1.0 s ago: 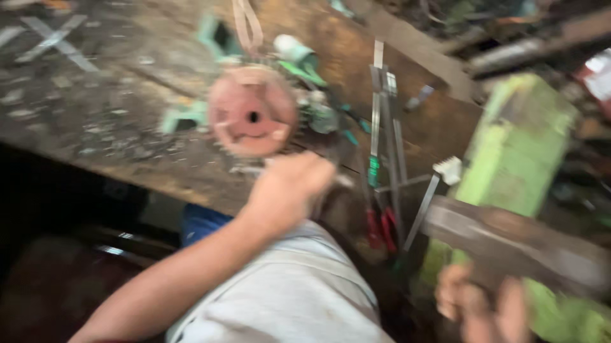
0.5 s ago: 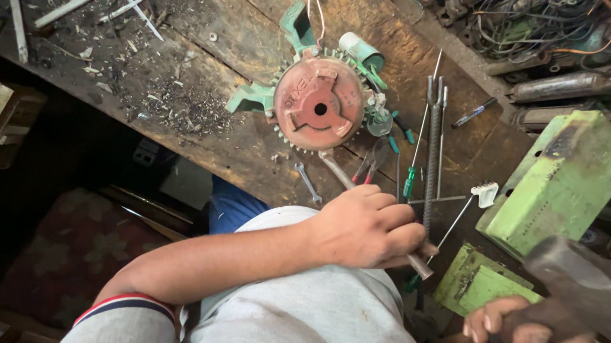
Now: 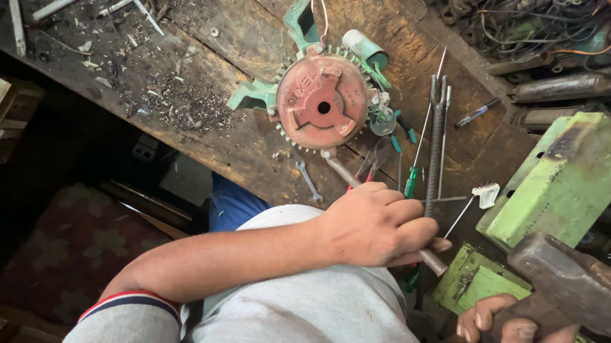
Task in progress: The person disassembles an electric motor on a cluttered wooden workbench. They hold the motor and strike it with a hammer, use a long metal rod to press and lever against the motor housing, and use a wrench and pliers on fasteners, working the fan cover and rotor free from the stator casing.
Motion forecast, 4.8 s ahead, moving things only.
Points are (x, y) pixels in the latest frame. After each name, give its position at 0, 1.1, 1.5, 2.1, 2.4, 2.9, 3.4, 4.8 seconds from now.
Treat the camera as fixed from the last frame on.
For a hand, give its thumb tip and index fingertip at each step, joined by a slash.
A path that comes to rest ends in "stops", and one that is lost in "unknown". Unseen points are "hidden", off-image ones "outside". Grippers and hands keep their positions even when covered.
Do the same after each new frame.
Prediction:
metal chisel rod: (386, 212) (396, 200) (385, 194) (325, 227) (243, 198) (185, 118) (194, 74) (198, 76)
heavy hammer with wooden handle: (568, 286) (557, 300) (522, 293) (515, 269) (422, 213) (389, 203) (386, 201) (386, 209)
left hand: (422, 255)/(421, 229) (444, 231)/(432, 214) (431, 218)/(420, 206) (370, 245)/(335, 233) (276, 211)/(262, 202) (202, 163)/(215, 153) (202, 117)/(211, 109) (209, 130)/(218, 121)
right hand: (519, 311)/(566, 273) (486, 311)/(471, 297) (481, 331)/(484, 303) (470, 300)/(494, 260) (404, 247)/(423, 233) (374, 228)/(397, 215) (371, 215)/(400, 205) (346, 252)/(375, 257)

